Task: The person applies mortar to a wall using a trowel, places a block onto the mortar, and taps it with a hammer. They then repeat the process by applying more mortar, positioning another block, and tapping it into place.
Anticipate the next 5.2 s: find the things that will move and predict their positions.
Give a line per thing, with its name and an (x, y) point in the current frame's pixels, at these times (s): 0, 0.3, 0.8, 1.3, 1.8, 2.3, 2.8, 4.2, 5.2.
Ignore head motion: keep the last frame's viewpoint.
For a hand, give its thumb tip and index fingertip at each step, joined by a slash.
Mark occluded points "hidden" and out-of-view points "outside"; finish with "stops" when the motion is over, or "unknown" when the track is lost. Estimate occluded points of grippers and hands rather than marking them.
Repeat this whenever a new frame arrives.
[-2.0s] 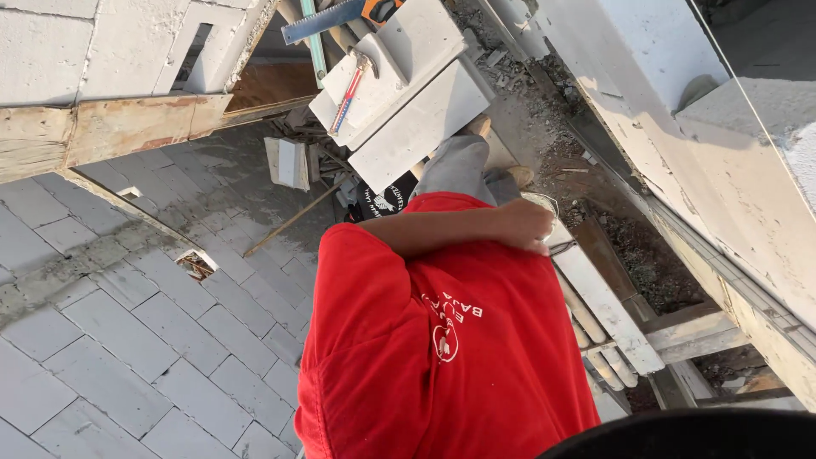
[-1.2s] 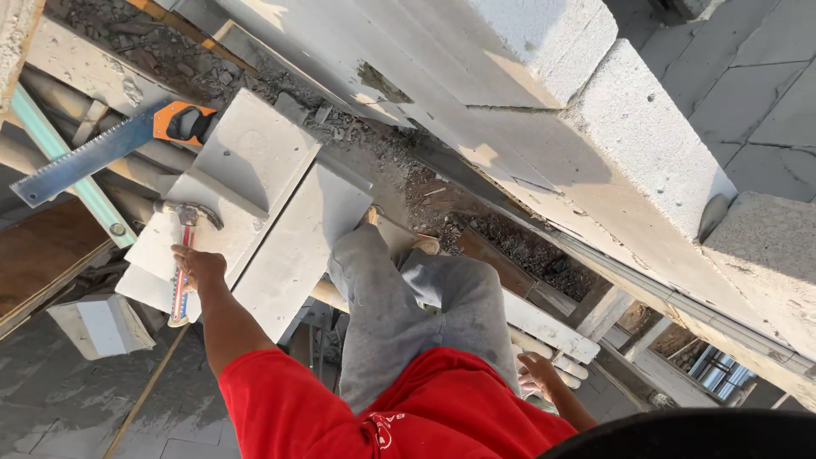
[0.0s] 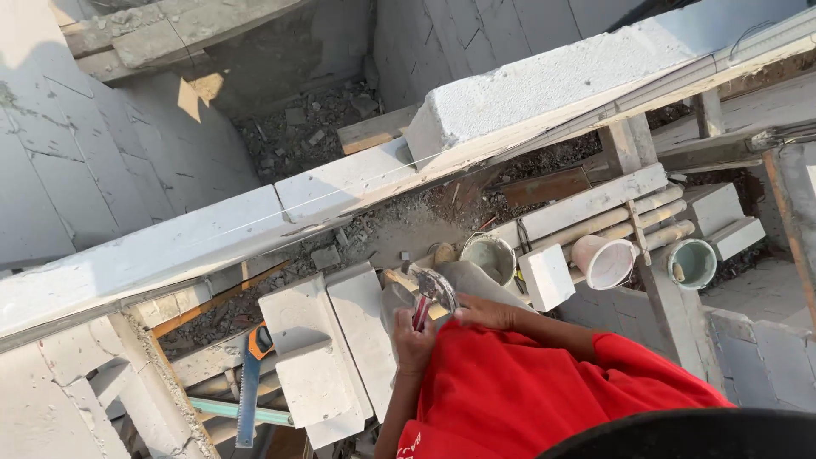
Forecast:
claw hammer with red handle: (425, 307) (528, 258) (721, 135) (695, 94) (681, 105) (656, 114) (633, 114) (425, 46) (425, 46)
mortar bucket: (488, 259) (488, 259) (488, 259) (488, 259) (488, 259) (488, 259) (488, 259) (488, 259) (532, 261)
trowel with wooden handle: hidden hidden hidden hidden hidden hidden hidden (489, 256) (519, 296)
left hand: (424, 317)/(416, 316) (508, 272)/(493, 264) (421, 197)/(362, 169) (386, 165)/(340, 108) (389, 165)/(344, 109) (396, 164)/(356, 108) (402, 173)/(353, 124) (354, 301)/(334, 297) (497, 289)/(491, 286)
right hand: (456, 322)/(442, 295) (500, 317)/(483, 264) (635, 184)/(626, 182) (633, 116)/(639, 113) (627, 128)/(637, 121) (620, 134)/(627, 131) (607, 133)/(625, 134) unknown

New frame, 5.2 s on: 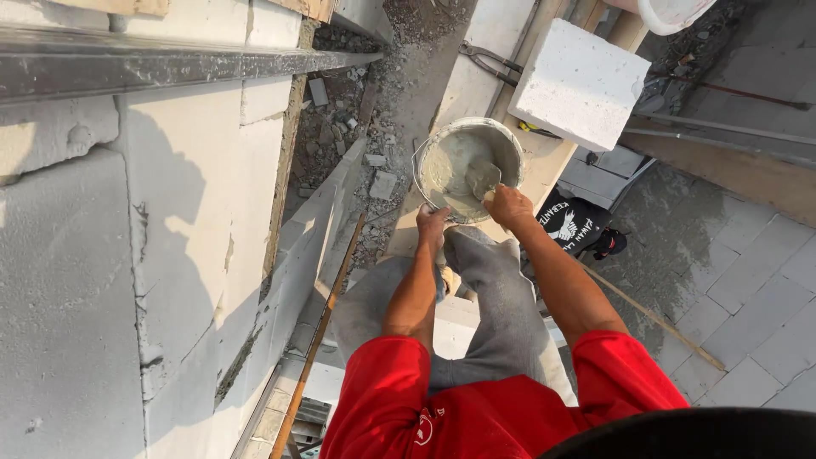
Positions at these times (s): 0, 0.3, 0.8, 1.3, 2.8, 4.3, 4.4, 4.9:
mortar bucket: (468, 170) (450, 192) (371, 316) (316, 454) outside outside outside outside
trowel with wooden handle: (487, 186) (484, 186) (447, 232) (400, 328) (217, 321) (273, 425) (225, 433) (160, 344)
left hand: (450, 205)/(444, 201) (433, 217)/(429, 216) (391, 298)/(384, 299) (368, 394)/(369, 396) (341, 425)/(338, 426) (309, 448)/(303, 446) (305, 443)/(302, 442) (325, 431)/(325, 432)
right hand: (485, 206)/(499, 199) (498, 209)/(499, 198) (453, 266)/(455, 253) (416, 386)/(407, 356) (274, 368)/(231, 366) outside outside (216, 366)/(184, 375)

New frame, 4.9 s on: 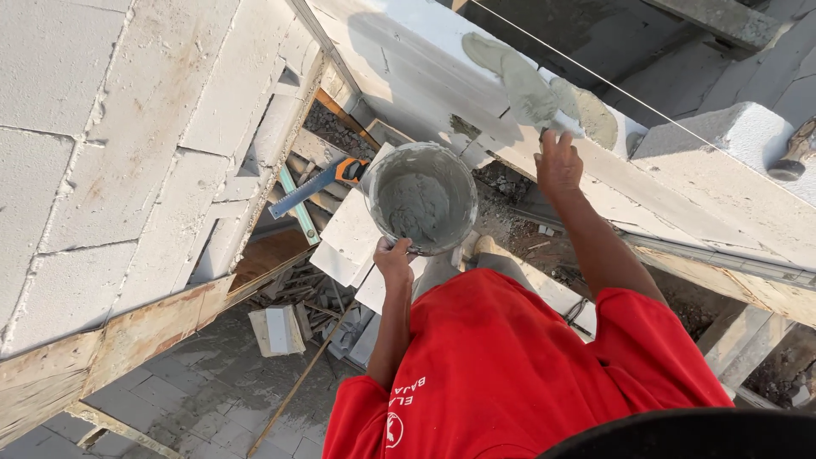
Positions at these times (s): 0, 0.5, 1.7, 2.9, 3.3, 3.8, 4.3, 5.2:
mortar bucket: (421, 199) (448, 206) (400, 202) (449, 199) (479, 205) (462, 201) (445, 218) (494, 215)
trowel with wooden handle: (539, 112) (516, 201) (422, 19) (485, 204) (492, 241) (573, 205) (626, 223) (508, 258)
left hand: (408, 239)/(403, 238) (429, 247)/(424, 246) (381, 241)/(377, 239) (425, 229)/(421, 223) (442, 227)/(438, 225) (432, 227)/(428, 224) (425, 242)/(421, 239) (461, 238)/(458, 236)
right hand: (535, 159)/(549, 139) (537, 246)/(551, 240) (432, 67)/(436, 48) (500, 229)/(503, 215) (503, 263)/(512, 256) (572, 228)/(562, 236) (645, 255)/(614, 254) (522, 281)/(528, 281)

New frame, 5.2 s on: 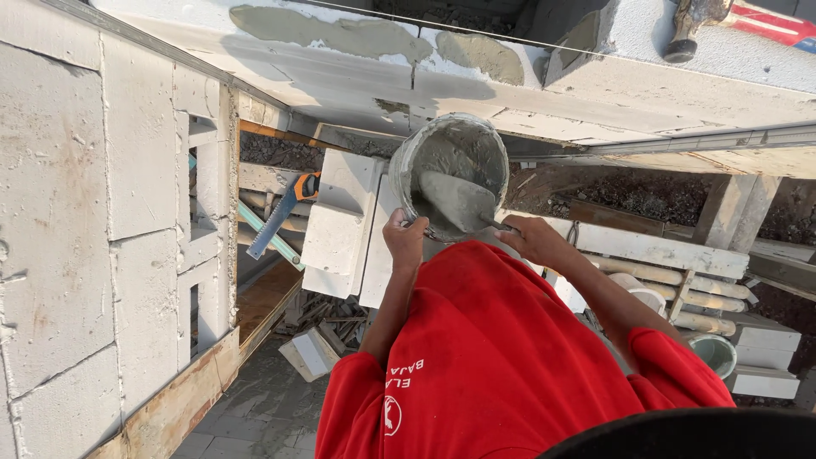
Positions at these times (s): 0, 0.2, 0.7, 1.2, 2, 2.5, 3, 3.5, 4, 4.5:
mortar bucket: (450, 175) (440, 173) (412, 193) (402, 215) (408, 230) (425, 234) (333, 277) (254, 308) (257, 342) (257, 342)
trowel with wooden handle: (478, 213) (500, 187) (571, 131) (530, 123) (508, 163) (522, 160) (385, 257) (287, 315) stops
large white concrete block: (381, 249) (381, 249) (381, 249) (381, 249) (381, 249) (381, 249) (381, 249) (381, 249) (319, 274) (319, 280)
left hand: (424, 218)/(420, 218) (419, 217)/(413, 219) (398, 234)/(394, 231) (390, 254)/(386, 254) (403, 269)/(398, 272) (422, 277)/(419, 276) (339, 313)/(338, 317) (267, 329)/(267, 329) (342, 359)/(346, 375) (342, 360)/(348, 374)
right hand: (497, 233)/(505, 229) (510, 208)/(513, 208) (595, 144)/(571, 159) (506, 159)/(515, 158) (496, 189)/(500, 185) (504, 193)/(506, 204) (350, 300)/(356, 295) (280, 274)/(289, 273) (310, 242)/(316, 226) (304, 247)/(313, 235)

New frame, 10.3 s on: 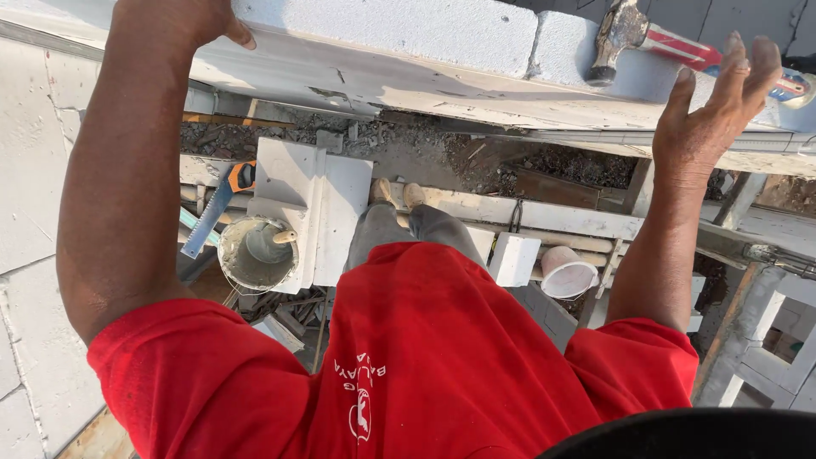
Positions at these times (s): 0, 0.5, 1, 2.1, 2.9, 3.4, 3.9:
claw hammer with red handle: (689, 54) (664, 27) hidden (472, 206) (452, 159) (459, 233) (510, 196)
large white concrete block: (389, 36) (403, 49) (416, 61) (373, 67) (356, 60) (316, 40) hidden
right hand: (692, 76)/(731, 35) (681, 64)/(693, 38) (745, 192)/(723, 194) (469, 213)/(473, 193) (435, 168)/(438, 147) (460, 243)/(463, 225) (496, 177)/(503, 178)

